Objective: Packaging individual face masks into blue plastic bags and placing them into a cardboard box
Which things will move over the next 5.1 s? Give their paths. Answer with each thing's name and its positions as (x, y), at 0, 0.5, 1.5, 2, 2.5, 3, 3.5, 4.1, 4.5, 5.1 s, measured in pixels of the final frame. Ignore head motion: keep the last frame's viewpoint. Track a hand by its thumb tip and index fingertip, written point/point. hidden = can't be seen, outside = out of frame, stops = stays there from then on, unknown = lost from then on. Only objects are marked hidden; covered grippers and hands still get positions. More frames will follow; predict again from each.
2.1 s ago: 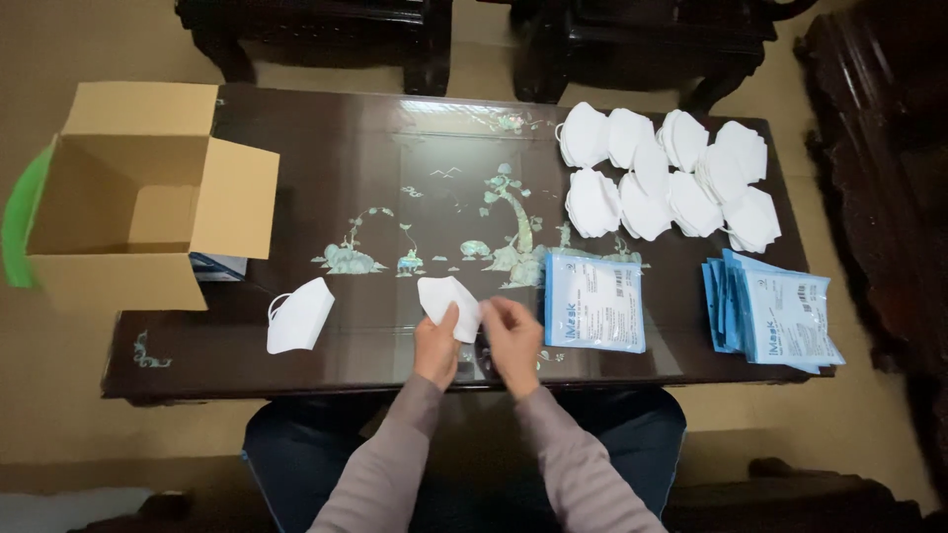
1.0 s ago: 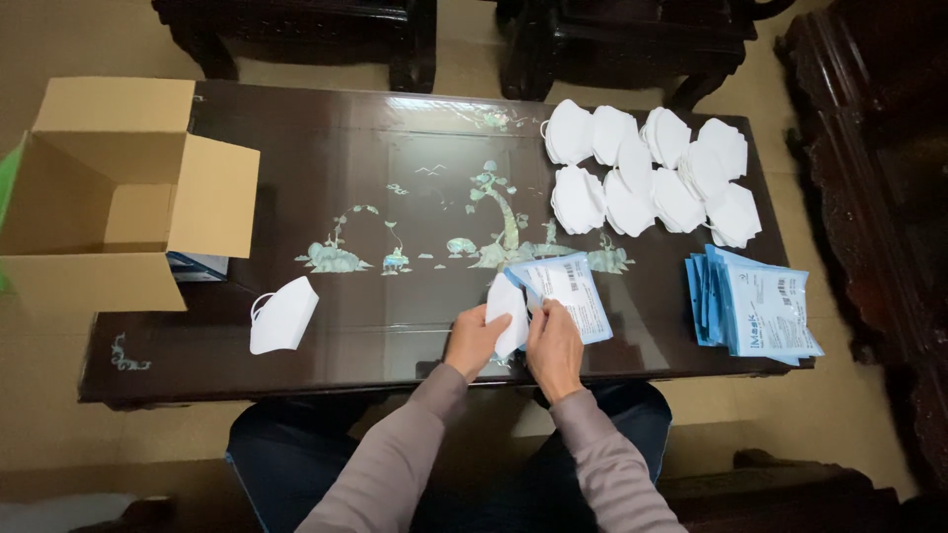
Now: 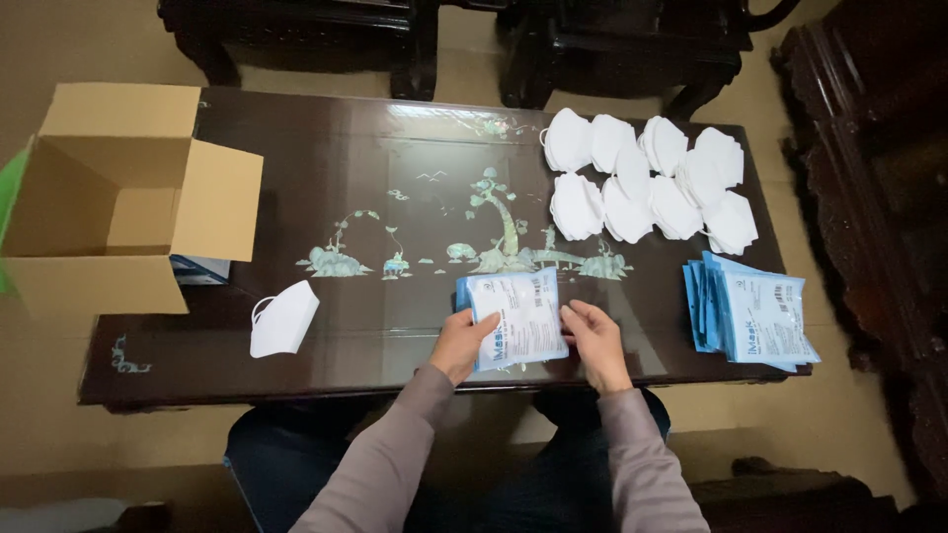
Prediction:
blue plastic mask bag: (512, 315) (511, 314) (595, 309) (597, 312) (597, 312) (597, 312) (597, 312) (597, 312) (596, 309) (568, 305)
white folded face mask: (283, 320) (283, 320) (283, 320) (290, 315) (336, 323) (457, 282) (451, 314) (444, 309) (457, 313) (509, 324)
left hand: (505, 313)/(500, 313) (487, 316)/(478, 314) (454, 319)/(434, 292) (300, 328)/(258, 317) (334, 332)/(321, 327) (449, 292)/(441, 294) (452, 322)/(449, 303) (454, 299)/(451, 299) (465, 304)/(458, 308) (513, 320)/(509, 319)
right hand: (566, 309)/(576, 303) (544, 309)/(557, 299) (579, 316)/(594, 289) (451, 339)/(465, 302) (463, 324)/(477, 289) (466, 297)/(465, 302) (483, 299)/(474, 289) (534, 298)/(549, 288) (545, 318)/(578, 305) (544, 322)/(549, 321)

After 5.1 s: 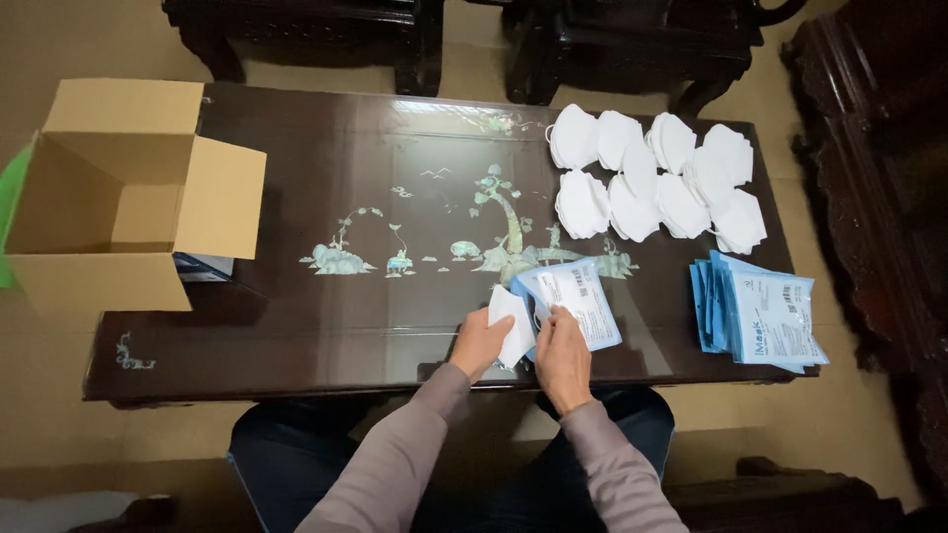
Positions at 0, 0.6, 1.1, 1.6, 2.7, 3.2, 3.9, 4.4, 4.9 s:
blue plastic mask bag: (570, 305) (546, 309) (525, 312) (505, 323) (462, 299) (460, 296) (475, 293) (388, 257) (126, 200)
left hand: (515, 320)/(511, 319) (512, 291)/(521, 308) (513, 295)/(520, 304) (485, 303)/(488, 310) (465, 305)/(460, 275) (469, 303)/(460, 272) (460, 300)/(413, 275) (356, 284)/(344, 270) (82, 215)/(64, 209)
right hand: (546, 322)/(551, 321) (523, 326)/(529, 328) (493, 340)/(500, 345) (549, 314)/(556, 307) (468, 309)/(473, 280) (457, 318)/(472, 278) (490, 300)/(509, 282) (507, 303)/(536, 278) (507, 301)/(535, 277)

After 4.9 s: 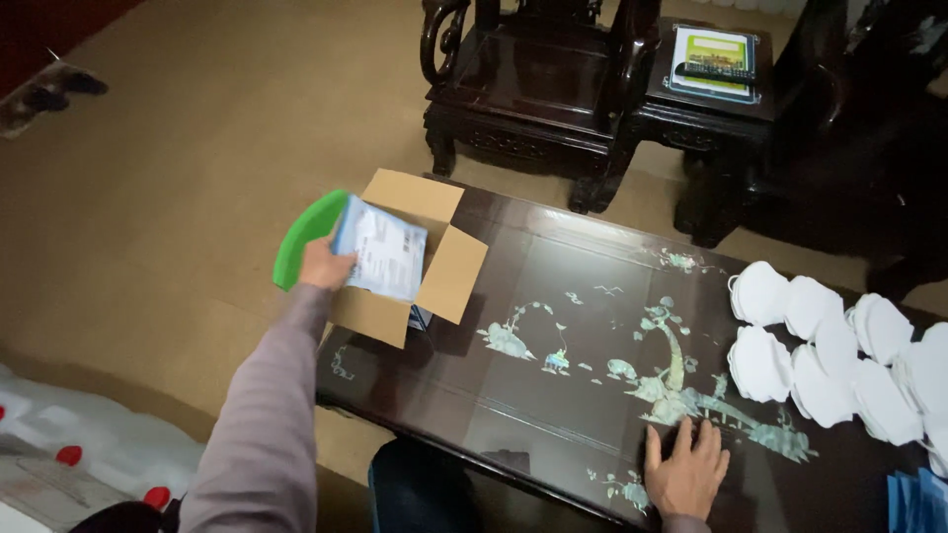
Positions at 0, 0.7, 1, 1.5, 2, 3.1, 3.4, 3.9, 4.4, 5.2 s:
blue plastic mask bag: (379, 250) (404, 265) (392, 266) (384, 263) stops
stack of white face masks: (933, 382) (933, 382) (933, 382) (933, 382) (933, 382) (929, 344) (940, 375) (945, 369) (690, 399) (513, 332)
white folded face mask: hidden hidden hidden hidden hidden hidden hidden hidden outside (927, 368)
left hand: (355, 255)/(344, 246) (404, 280)/(426, 249) (395, 286)/(415, 269) (451, 273)/(422, 269) (561, 390)/(539, 353) (560, 389)/(543, 354) (562, 389)/(544, 354) (559, 391)/(543, 355) (583, 385)/(563, 360) (534, 372)/(507, 346)
right hand: (651, 436)/(687, 422) (649, 425)/(682, 416) (646, 426)/(679, 416) (647, 429)/(683, 417) (670, 430)/(690, 418) (922, 354)/(924, 364) (923, 379)/outside (925, 370)/outside (692, 395)/(688, 372) (885, 376)/(932, 383)

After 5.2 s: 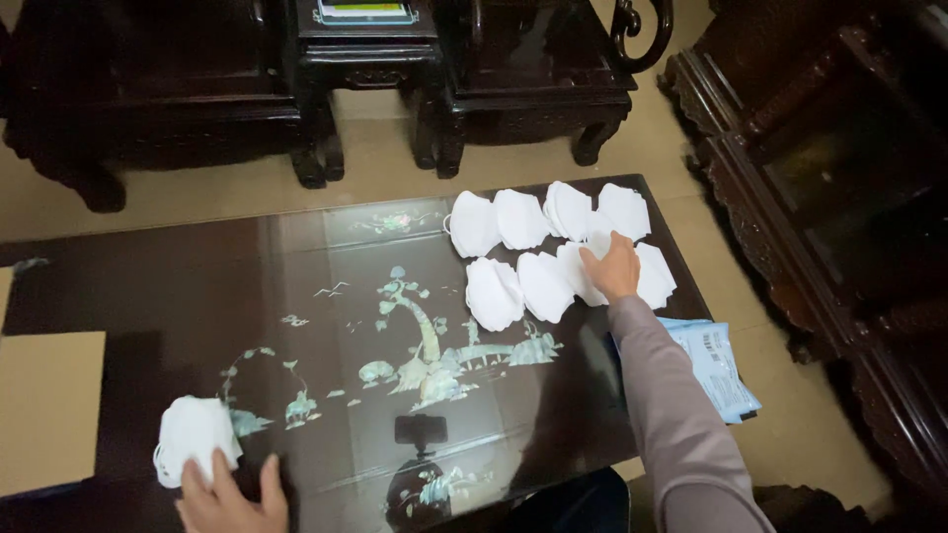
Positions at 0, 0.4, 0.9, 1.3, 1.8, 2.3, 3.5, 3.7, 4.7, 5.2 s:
stack of white face masks: (195, 440) (201, 435) (158, 487) stops
white folded face mask: (600, 237) (603, 240) (424, 373) (177, 468) (130, 500) (125, 515) (361, 458) (367, 489) (311, 486) (314, 484)
blue plastic mask bag: (715, 369) (715, 369) (715, 369) (715, 369) (715, 369) (715, 369) (715, 369) (715, 369) (696, 371) (699, 370)
left hand: (267, 453)/(207, 452) (271, 446)/(223, 446) (306, 477)/(278, 455) (189, 449)/(194, 443) (227, 455)/(201, 426) (201, 477)/(159, 477) (371, 441)/(366, 429) (380, 461)/(368, 438) (324, 449)/(310, 439) (323, 451)/(313, 438)
right hand: (583, 251)/(612, 239) (610, 247)/(604, 256) (465, 385)/(465, 382) (367, 489)/(377, 447) (393, 474)/(407, 432) (391, 473)/(408, 433) (387, 449)/(380, 439) (406, 424)/(395, 418) (665, 407)/(683, 392) (668, 398)/(674, 396)

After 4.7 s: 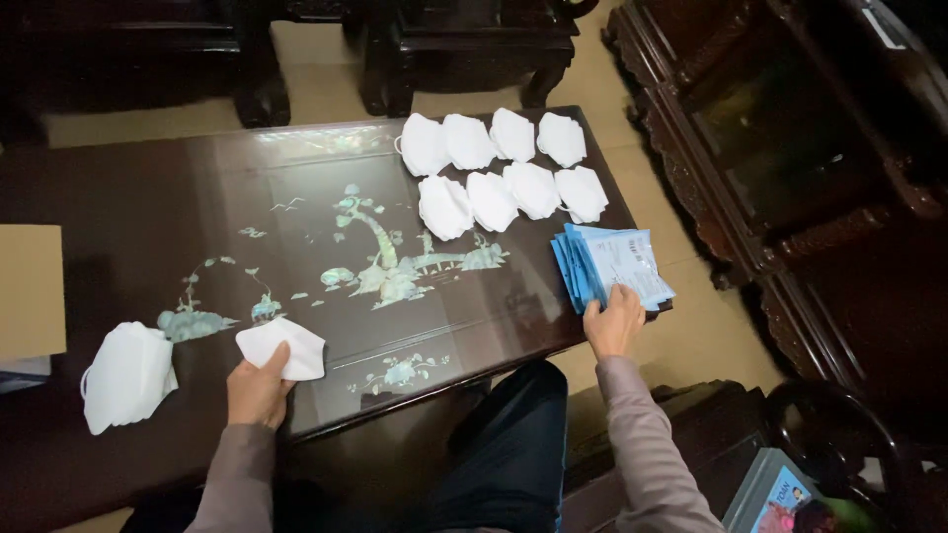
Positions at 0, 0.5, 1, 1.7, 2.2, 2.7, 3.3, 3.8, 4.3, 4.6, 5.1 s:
white folded face mask: (283, 349) (284, 348) (295, 348) (286, 356) (305, 344) (303, 345) (313, 332) hidden hidden hidden hidden
blue plastic mask bag: (622, 266) (626, 267) (615, 210) (343, 299) (349, 299) (353, 299) (344, 311) (334, 339) (343, 336) (349, 329) (349, 325)
left hand: (292, 340)/(277, 336) (291, 342)/(280, 335) (293, 346)/(290, 339) (285, 347)/(282, 348) (306, 333)/(300, 334) (307, 338)/(302, 336) (298, 317)/(327, 326) (322, 331)/(324, 329) (337, 332)/(338, 330) (342, 327)/(330, 330) (336, 332)/(309, 307)
right hand: (597, 299)/(612, 285) (600, 293)/(605, 292) (615, 269)/(613, 268) (324, 350)/(333, 334) (338, 345)/(342, 343) (339, 341)/(341, 340) (327, 361)/(334, 359) (396, 321)/(399, 314) (391, 321)/(392, 319) (398, 324)/(404, 319) (349, 343)/(351, 313)

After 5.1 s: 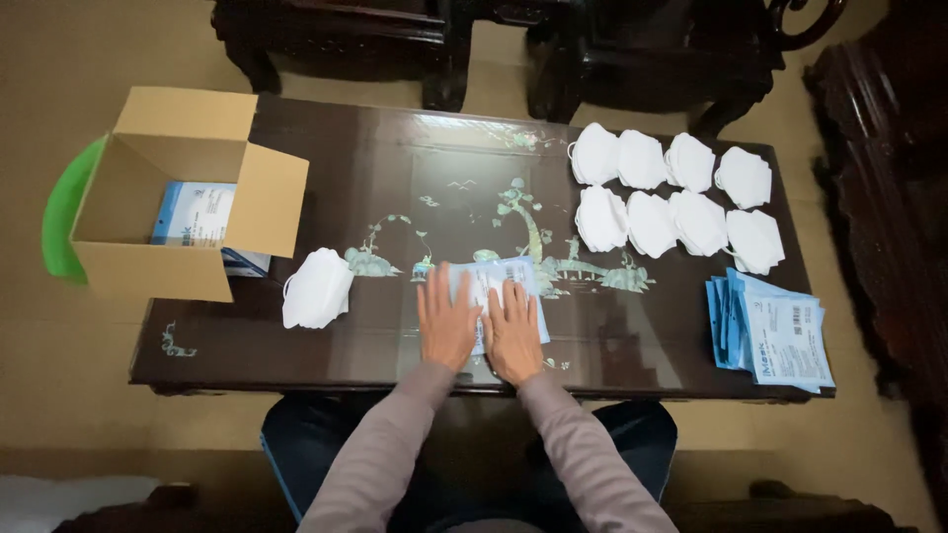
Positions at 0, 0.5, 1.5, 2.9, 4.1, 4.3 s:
blue plastic mask bag: (490, 302) (568, 311) (570, 311) (576, 305) (558, 313) (550, 316)
white folded face mask: (317, 286) (324, 279) (460, 304) (461, 318) (518, 309) (522, 309)
left hand: (477, 305)/(460, 276) (334, 280)/(306, 270) (444, 292)/(438, 287) (476, 305)/(469, 307) (530, 294)/(534, 313) (527, 301)/(536, 314)
right hand: (482, 319)/(490, 292) (557, 321)/(566, 297) (468, 315)/(470, 318) (531, 321)/(550, 304) (527, 332)/(531, 333) (516, 337)/(519, 339)

